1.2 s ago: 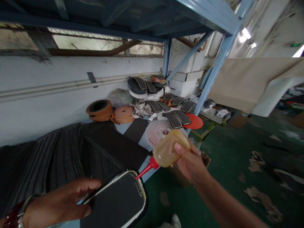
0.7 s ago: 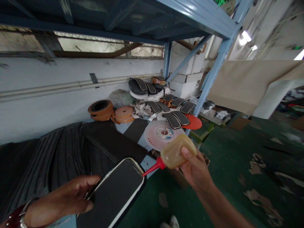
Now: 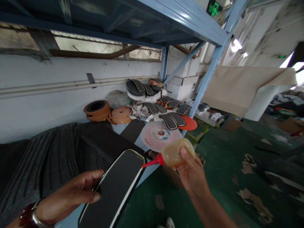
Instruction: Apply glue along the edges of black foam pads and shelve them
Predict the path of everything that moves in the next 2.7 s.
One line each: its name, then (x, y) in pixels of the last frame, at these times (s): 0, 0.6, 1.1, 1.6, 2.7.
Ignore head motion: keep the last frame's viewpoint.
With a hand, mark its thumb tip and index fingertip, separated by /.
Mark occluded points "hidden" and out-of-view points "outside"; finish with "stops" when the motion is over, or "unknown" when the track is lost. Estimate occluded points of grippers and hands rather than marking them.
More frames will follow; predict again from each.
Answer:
glue squeeze bottle with red nozzle: (175, 154) (167, 161) (161, 173) (160, 185) (154, 164)
black foam pad with white edging: (113, 189) (115, 189) (112, 192) (109, 184) (127, 182)
left hand: (101, 198)/(114, 184) (109, 188)/(120, 174) (112, 181)/(119, 168) (110, 172)/(110, 166) (124, 177)/(126, 170)
right hand: (182, 149)/(180, 147) (174, 157)/(175, 152) (170, 169)/(173, 155) (167, 186)/(172, 161) (158, 160)/(161, 145)

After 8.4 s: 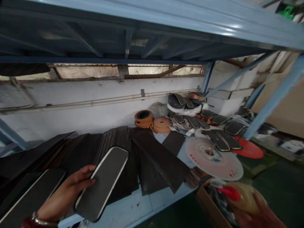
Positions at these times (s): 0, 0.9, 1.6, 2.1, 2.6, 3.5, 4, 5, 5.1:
glue squeeze bottle with red nozzle: (242, 197) (260, 166) (253, 165) (250, 159) (248, 157) (261, 172) (259, 170) (263, 173) (263, 170)
black foam pad with white edging: (103, 182) (188, 210) (188, 211) (187, 210) (187, 207) (186, 201) (188, 207) (188, 191) (190, 190)
left hand: (96, 177)/(97, 171) (171, 204)/(179, 200) (179, 203)/(184, 201) (172, 202)/(181, 198) unknown
right hand: (250, 187)/(247, 181) (274, 160)/(262, 153) (254, 167)/(244, 145) (260, 153)/(249, 144) (259, 153)/(248, 144) (273, 166)/(259, 156) (273, 164)/(256, 158) (278, 168)/(265, 164) (276, 166)/(267, 162)

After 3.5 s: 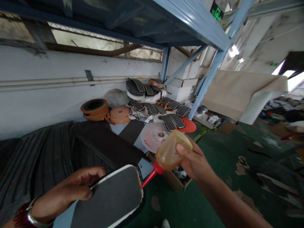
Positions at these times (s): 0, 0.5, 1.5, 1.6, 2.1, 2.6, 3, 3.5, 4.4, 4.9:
glue squeeze bottle with red nozzle: (171, 151) (171, 150) (177, 150) (178, 147) (172, 153) (168, 169) (166, 181) (174, 167) (176, 166) (154, 174)
black foam pad with white edging: (111, 199) (111, 205) (116, 187) (119, 184) (120, 186) (117, 190) (115, 181) (115, 169) (122, 165) (112, 160)
left hand: (92, 197)/(104, 189) (91, 203)/(104, 195) (103, 193)/(111, 181) (107, 193)/(114, 180) (113, 186)/(116, 173) (113, 178)/(113, 166) (110, 171)/(110, 161) (102, 168)/(101, 163) (110, 169)/(106, 162) (104, 168)/(97, 168)
right hand: (178, 145)/(174, 137) (178, 143)/(173, 139) (184, 145)/(181, 141) (184, 143)/(183, 140) (178, 149)/(177, 144) (176, 166)/(178, 152) (175, 183)/(176, 159) (183, 167)/(186, 151) (185, 165)/(187, 154) (162, 165)/(158, 164)

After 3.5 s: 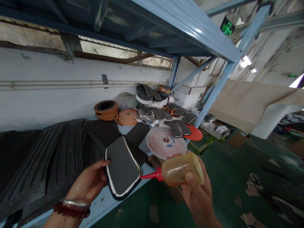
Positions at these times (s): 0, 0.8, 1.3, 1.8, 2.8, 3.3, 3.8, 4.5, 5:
glue squeeze bottle with red nozzle: (180, 170) (182, 170) (159, 176) (175, 165) (173, 157) (159, 139) (173, 139) (183, 160) (182, 156)
black foam pad with white edging: (122, 167) (129, 163) (120, 158) (115, 155) (117, 155) (121, 166) (116, 193) (119, 195) (118, 194)
left hand: (111, 164)/(111, 159) (118, 166)/(115, 159) (112, 164)/(106, 164) (119, 151)/(120, 150) (115, 151)/(120, 148) (114, 167)/(122, 164) (101, 197)/(120, 187) stops
right hand: (189, 171)/(192, 156) (191, 170)/(193, 160) (167, 168)/(163, 167) (179, 161)/(178, 161) (178, 151)/(177, 151) (169, 130)/(164, 131) (182, 135)/(181, 124) (194, 159)/(187, 140) (193, 153)/(188, 140)

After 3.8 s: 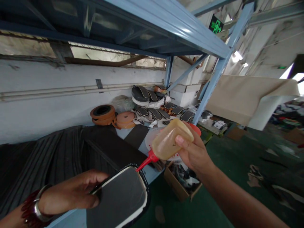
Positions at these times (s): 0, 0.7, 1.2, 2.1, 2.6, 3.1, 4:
glue squeeze bottle with red nozzle: (170, 141) (180, 160) (180, 156) (182, 155) (181, 154) (174, 162) (166, 186)
black foam pad with white edging: (117, 199) (119, 201) (119, 201) (122, 192) (125, 186) (124, 190) (119, 187)
left hand: (102, 206)/(120, 193) (102, 208)/(122, 193) (103, 207)/(121, 192) (110, 202)/(123, 190) (119, 192)/(127, 181) (122, 185)/(128, 175) (119, 173)/(120, 166)
right hand: (178, 136)/(176, 124) (190, 158)/(184, 139) (190, 153)/(185, 140) (190, 150)/(187, 145) (187, 149)/(186, 146) (180, 159)/(181, 152) (175, 186)/(176, 165)

